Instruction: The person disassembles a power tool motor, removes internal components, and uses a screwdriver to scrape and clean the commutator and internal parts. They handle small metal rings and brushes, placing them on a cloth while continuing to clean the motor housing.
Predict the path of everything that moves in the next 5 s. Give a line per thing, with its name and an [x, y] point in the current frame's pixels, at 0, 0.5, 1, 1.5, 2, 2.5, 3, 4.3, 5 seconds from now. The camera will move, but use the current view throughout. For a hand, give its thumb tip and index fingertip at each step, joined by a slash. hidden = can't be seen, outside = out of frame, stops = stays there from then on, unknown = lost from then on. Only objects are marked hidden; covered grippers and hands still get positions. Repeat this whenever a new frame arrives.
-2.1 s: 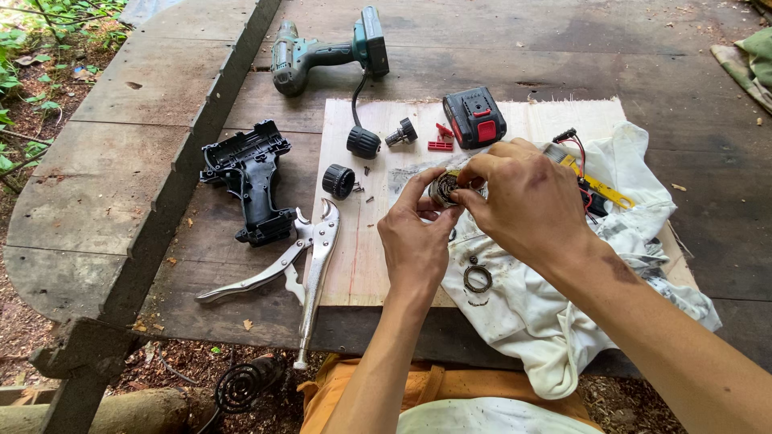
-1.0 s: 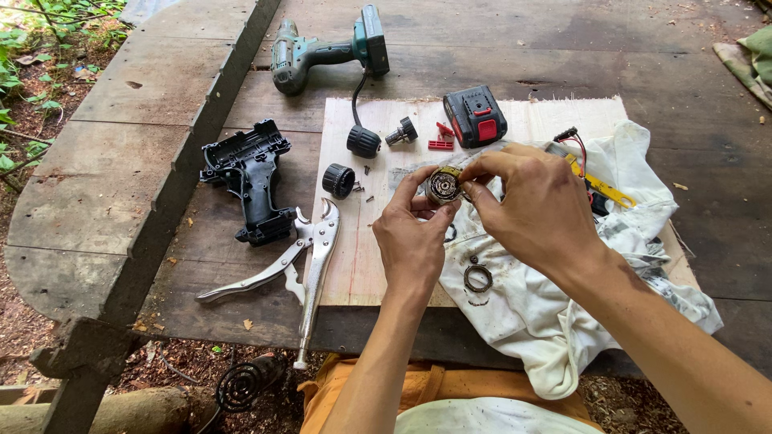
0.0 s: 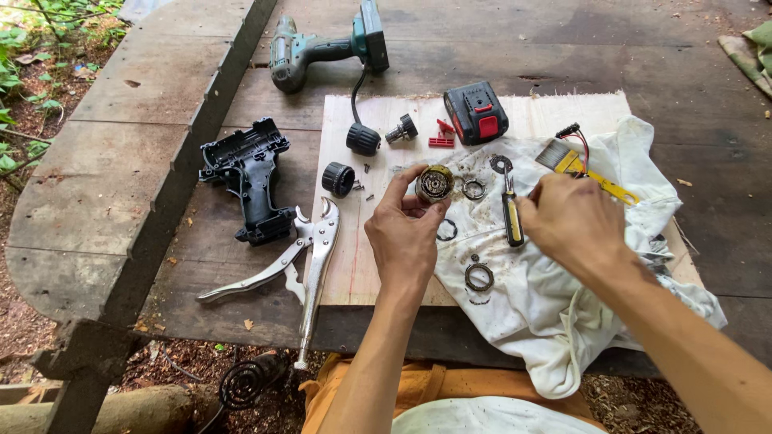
yellow and black screwdriver: [511, 212] [509, 200] [515, 157] [508, 148] [496, 128] [481, 134] [484, 128] [490, 124] [496, 131]
left hand: [446, 203]/[428, 167] [455, 205]/[437, 169] [453, 206]/[434, 172] [450, 206]/[433, 172] [452, 208]/[436, 173] [452, 210]/[437, 174] [455, 213]/[440, 175] [455, 209]/[442, 175] [450, 201]/[434, 168]
right hand: [520, 203]/[545, 208] [509, 220]/[538, 205] [533, 136]/[540, 110] [521, 126]/[527, 121] [528, 90]/[524, 75] [495, 109]/[491, 83] [501, 88]/[489, 71] [511, 85]/[500, 65] [519, 96]/[506, 77]

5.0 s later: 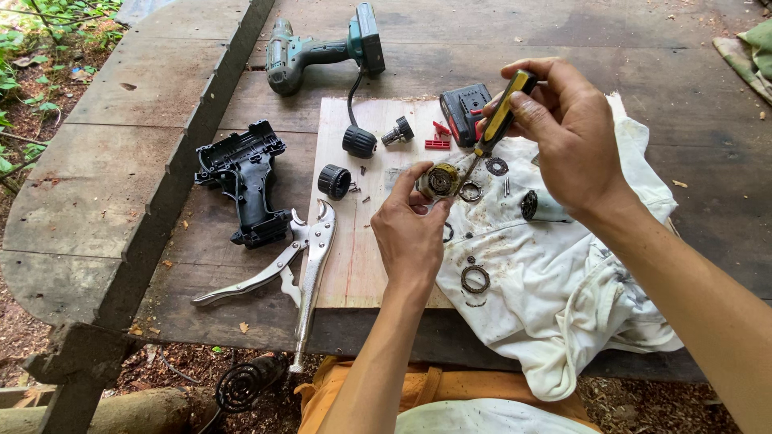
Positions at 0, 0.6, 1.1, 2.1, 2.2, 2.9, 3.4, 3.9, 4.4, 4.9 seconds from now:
yellow and black screwdriver: [495, 129] [511, 168] [510, 216] [498, 203] stops
right hand: [518, 94]/[505, 74] [519, 168]/[529, 152] [519, 235]/[527, 208] [471, 248]/[489, 239] [470, 246]/[487, 240] [459, 194]/[470, 180] [461, 193]/[469, 180] [463, 192]/[470, 177] [476, 177]/[481, 161] [506, 214]/[510, 206]

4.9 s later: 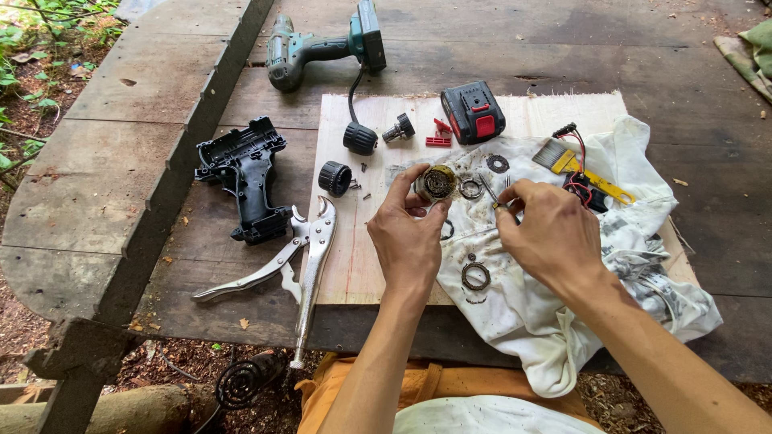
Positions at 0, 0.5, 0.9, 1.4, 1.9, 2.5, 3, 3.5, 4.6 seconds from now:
yellow and black screwdriver: [496, 201] [495, 206] [535, 118] [508, 120] [482, 128] [494, 139] [490, 138] [491, 144] [505, 197]
right hand: [504, 213]/[508, 205] [492, 220]/[524, 203] [548, 127]/[550, 107] [504, 105]/[520, 98] [484, 123]/[498, 122] [502, 126]/[509, 135] [498, 117]/[504, 129] [500, 138]/[491, 137] [508, 210]/[515, 189]

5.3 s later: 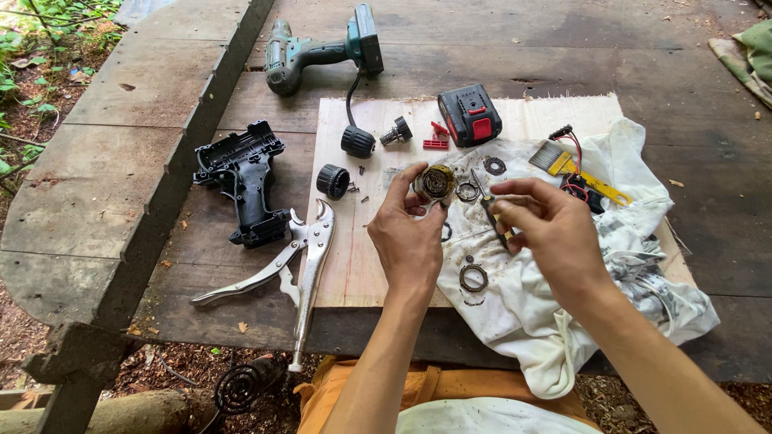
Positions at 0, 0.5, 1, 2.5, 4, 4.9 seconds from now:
right hand: [499, 205]/[489, 190] [453, 203]/[466, 202] [454, 207]/[464, 209] [454, 199]/[469, 189] [457, 192]/[464, 179] [491, 215]/[489, 206]

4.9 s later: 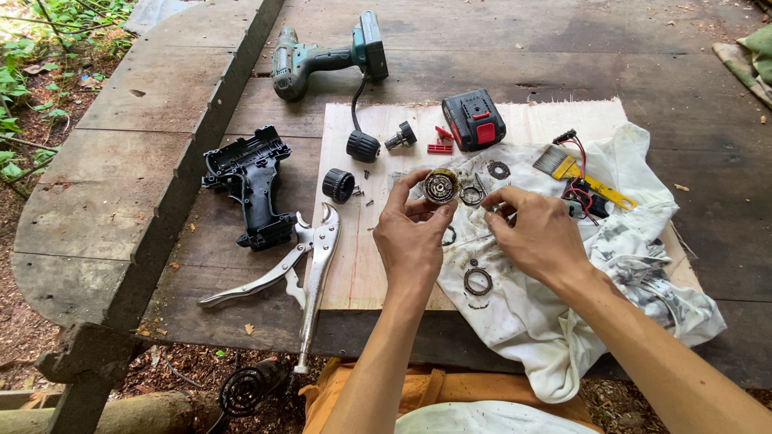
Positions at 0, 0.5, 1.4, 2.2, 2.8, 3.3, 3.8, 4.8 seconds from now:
small dark metal gear: [474, 262] [474, 262] hidden [491, 240] hidden hidden hidden hidden
left hand: [454, 204]/[432, 172] [460, 211]/[438, 177] [458, 209]/[437, 177] [460, 208]/[439, 174] stops
right hand: [493, 218]/[492, 209] [475, 239]/[485, 234] [470, 265]/[493, 268] [477, 236]/[495, 242] [458, 201]/[468, 186] [458, 199]/[463, 188] [457, 199]/[451, 188] [464, 200]/[458, 192]

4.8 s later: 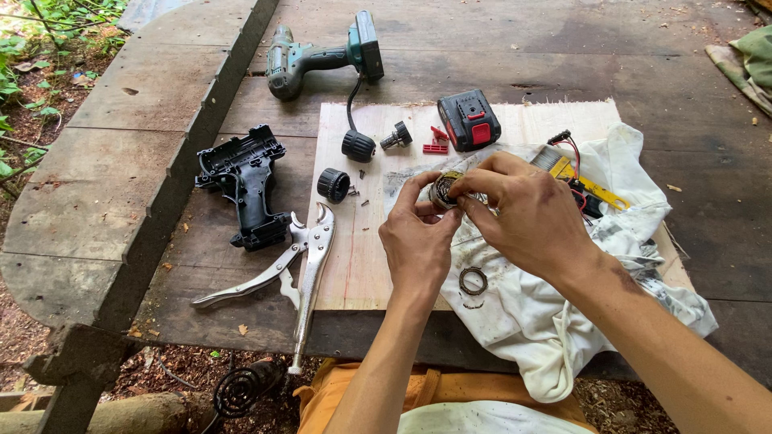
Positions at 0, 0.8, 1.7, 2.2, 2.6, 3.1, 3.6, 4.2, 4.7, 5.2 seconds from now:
round metal gearbox housing: [446, 190] [445, 189] [437, 191] [432, 181] [440, 187] [443, 190] [441, 189] [437, 187] [445, 185] [465, 188]
left hand: [459, 209]/[442, 176] [459, 208]/[440, 176] [451, 209]/[428, 178] [451, 198]/[424, 168] [454, 204]/[431, 172] [457, 207]/[433, 175] [454, 207]/[431, 177] [451, 205]/[426, 176] [462, 203]/[434, 174] [479, 208]/[454, 173]
right hand: [462, 201]/[457, 193] [469, 191]/[463, 182] [481, 203]/[478, 183] [493, 202]/[492, 186] [477, 204]/[480, 178] [467, 203]/[476, 179] [465, 205]/[484, 185] [474, 181]/[474, 163] [472, 195]/[460, 191] [468, 201]/[451, 207]

